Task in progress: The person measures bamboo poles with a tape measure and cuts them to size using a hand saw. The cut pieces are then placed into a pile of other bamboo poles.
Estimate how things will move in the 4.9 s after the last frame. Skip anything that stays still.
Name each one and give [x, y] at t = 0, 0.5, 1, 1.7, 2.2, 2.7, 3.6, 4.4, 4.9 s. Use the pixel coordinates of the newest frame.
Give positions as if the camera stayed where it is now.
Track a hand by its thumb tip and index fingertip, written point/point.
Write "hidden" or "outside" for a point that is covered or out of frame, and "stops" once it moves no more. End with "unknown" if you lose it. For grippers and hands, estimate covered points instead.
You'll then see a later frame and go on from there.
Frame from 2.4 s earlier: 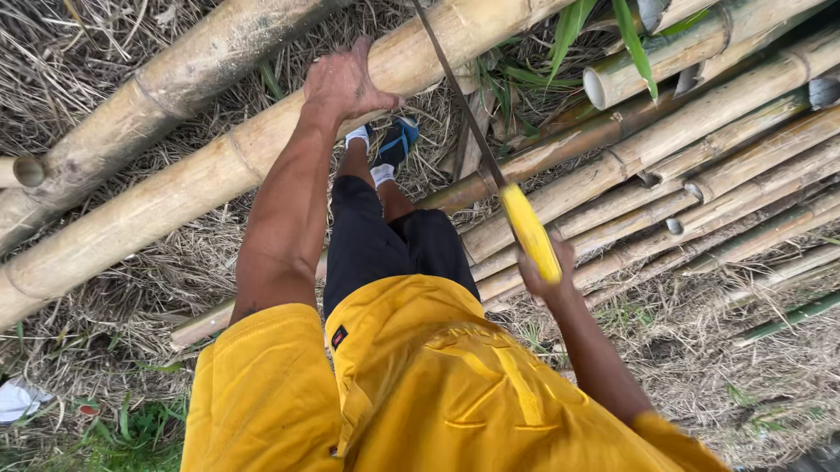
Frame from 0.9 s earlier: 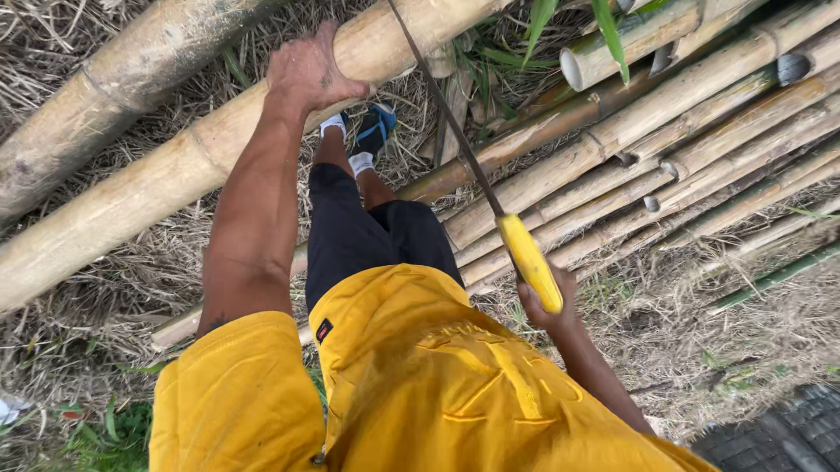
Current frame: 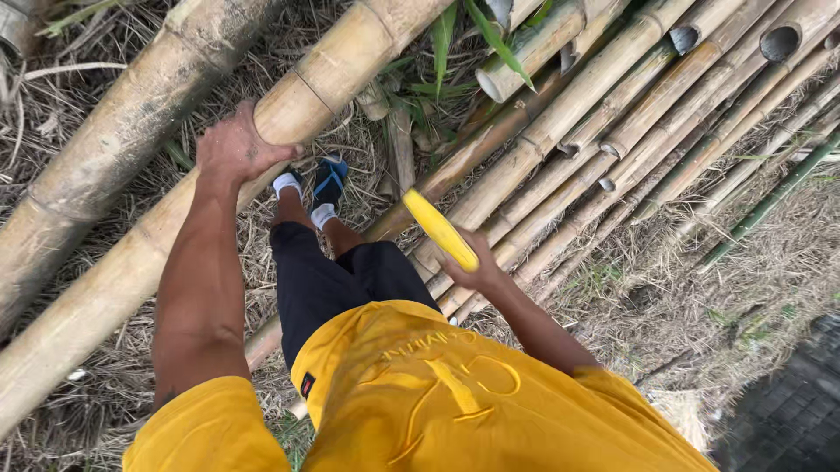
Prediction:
hand saw with yellow handle: [394, 177] [395, 174] [369, 165] [421, 224] [426, 230] [424, 228] [307, 88] [388, 184] [375, 169]
shorter tan bamboo section: [144, 256] [119, 274] [116, 293] [104, 302] [96, 321] [76, 342] [67, 301] [83, 250] [96, 238]
long greenish-tan bamboo pole: [374, 29] [357, 44] [361, 58] [387, 13] outside outside [359, 8] [328, 36] [320, 53]
left hand: [296, 158]/[250, 105] [295, 149]/[247, 94] [300, 155]/[251, 97] [299, 159]/[251, 108] [299, 154]/[249, 103] [297, 155]/[246, 100] [288, 142]/[242, 76] [279, 117]/[235, 42] [270, 112]/[236, 41]
right hand: [441, 256]/[436, 227] [441, 251]/[438, 225] [422, 233]/[420, 212] [472, 289]/[467, 271] [479, 286]/[474, 269] [474, 291]/[469, 272] [347, 154]/[350, 144] [438, 259]/[437, 247] [426, 248]/[422, 235]

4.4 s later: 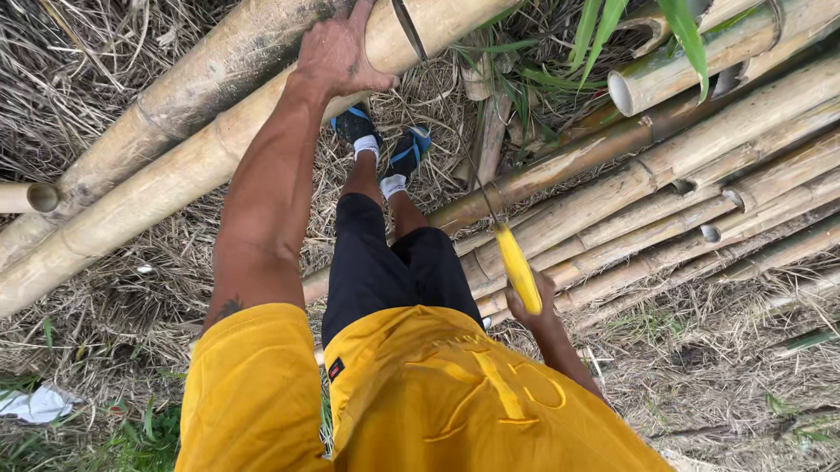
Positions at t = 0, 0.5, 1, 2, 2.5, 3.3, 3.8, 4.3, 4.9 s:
hand saw with yellow handle: [487, 203] [475, 180] [457, 132] outside outside stops
shorter tan bamboo section: [171, 184] [184, 176] [177, 173] [121, 167] [141, 24] [548, 80] [526, 121] [498, 90] hidden
long greenish-tan bamboo pole: [459, 13] [444, 30] outside stops
left hand: [386, 93]/[366, 3] [379, 85]/[366, 2] [370, 77]/outside [228, 183]/[170, 70] unknown
right hand: [506, 288]/[509, 274] [495, 270]/[495, 254] [470, 229]/[475, 218] [317, 64]/[295, 30] [196, 184]/[212, 123] [528, 21]/outside [524, 127]/[475, 89] [387, 149]/[331, 157] outside

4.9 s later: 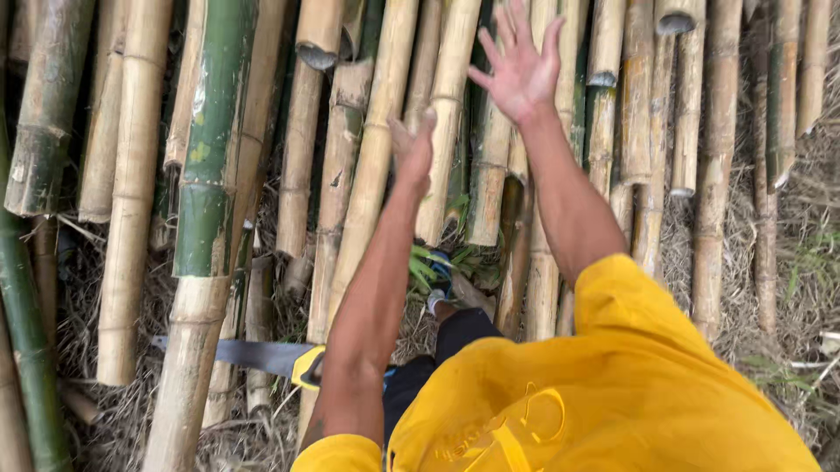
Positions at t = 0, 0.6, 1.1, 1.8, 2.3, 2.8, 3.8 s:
long greenish-tan bamboo pole: [378, 131] [378, 131] [378, 131] [378, 131] [371, 254] [413, 249] [365, 372]
left hand: [428, 125]/[388, 124] [318, 343]/[311, 348] [334, 367]/[331, 365] [356, 393]/[351, 390] [350, 321]/[353, 324] [359, 360]/[370, 346] [318, 441]/[303, 424]
right hand: [558, 23]/[511, 2] [502, 223]/[486, 224] [435, 253]/[430, 257] [409, 296]/[409, 295] [384, 294]/[385, 295] [407, 205]/[405, 199] [355, 375]/[337, 393]

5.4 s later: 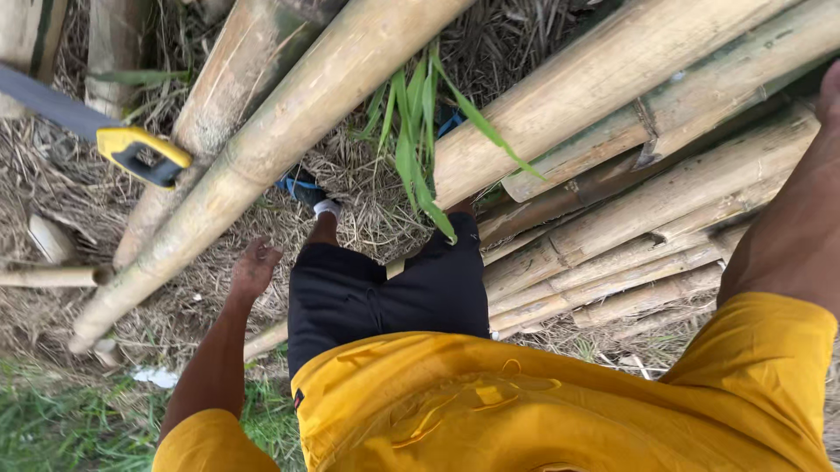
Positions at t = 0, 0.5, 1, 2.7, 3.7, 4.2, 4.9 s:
long greenish-tan bamboo pole: [282, 131] [282, 131] [282, 131] [195, 230] hidden hidden [302, 101]
black and yellow tape measure: hidden [516, 126] [175, 342] [254, 192] [284, 173] [300, 163] [315, 285]
left hand: [280, 251]/[271, 237] [300, 253]/[308, 243] [187, 327]/[190, 310] [202, 203]/[193, 188] unknown

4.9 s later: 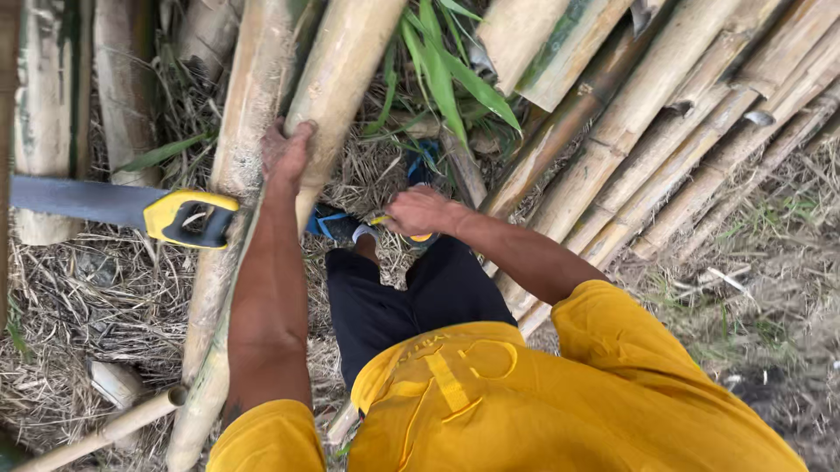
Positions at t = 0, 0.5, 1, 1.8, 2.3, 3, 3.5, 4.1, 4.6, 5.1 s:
hand saw with yellow handle: [112, 203] [112, 203] [112, 203] [114, 217] [116, 191] [408, 177] [357, 142] [313, 141] [305, 163] [272, 208]
long greenish-tan bamboo pole: [315, 118] [311, 112] [310, 115] [264, 236] [251, 237] hidden hidden [251, 250] [294, 241] [266, 252]
black and yellow tape measure: [417, 233] [583, 67] hidden hidden hidden outside stops
left hand: [312, 123]/[274, 117] [294, 134]/[267, 126] [298, 131]/[268, 124] [322, 116]/[277, 112] [323, 115]/[309, 113] unknown
right hand: [388, 224]/[399, 216] [561, 68]/[584, 60] unknown

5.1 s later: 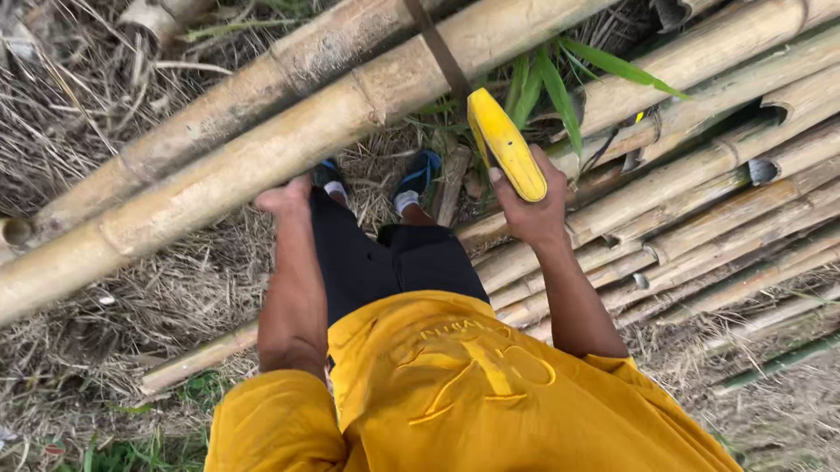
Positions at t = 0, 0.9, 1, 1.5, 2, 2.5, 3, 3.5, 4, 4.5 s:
hand saw with yellow handle: [462, 89] [459, 110] [460, 117] [457, 158] [431, 100] [428, 80] [423, 65] [424, 61] [425, 71] [423, 56]
long greenish-tan bamboo pole: [295, 142] [275, 133] [281, 127] [289, 139] [285, 143] [291, 151] [280, 134] [311, 118] stops
left hand: [249, 186]/[264, 149] [341, 89]/[336, 80] [382, 83]/[367, 60] [414, 72]/[382, 43] [398, 75]/[372, 49] [406, 102]/[383, 49] [401, 98]/[376, 44] [403, 105]/[386, 39] [406, 109]/[384, 43] [406, 101]/[384, 35]
right hand: [492, 171]/[499, 154] [492, 201]/[500, 193] [487, 208]/[494, 200] [481, 237]/[488, 229] [453, 178]/[460, 169] [439, 143]/[444, 133] [439, 146]/[444, 138] [445, 154]/[450, 148] [445, 172]/[452, 164] [441, 153]/[447, 145]

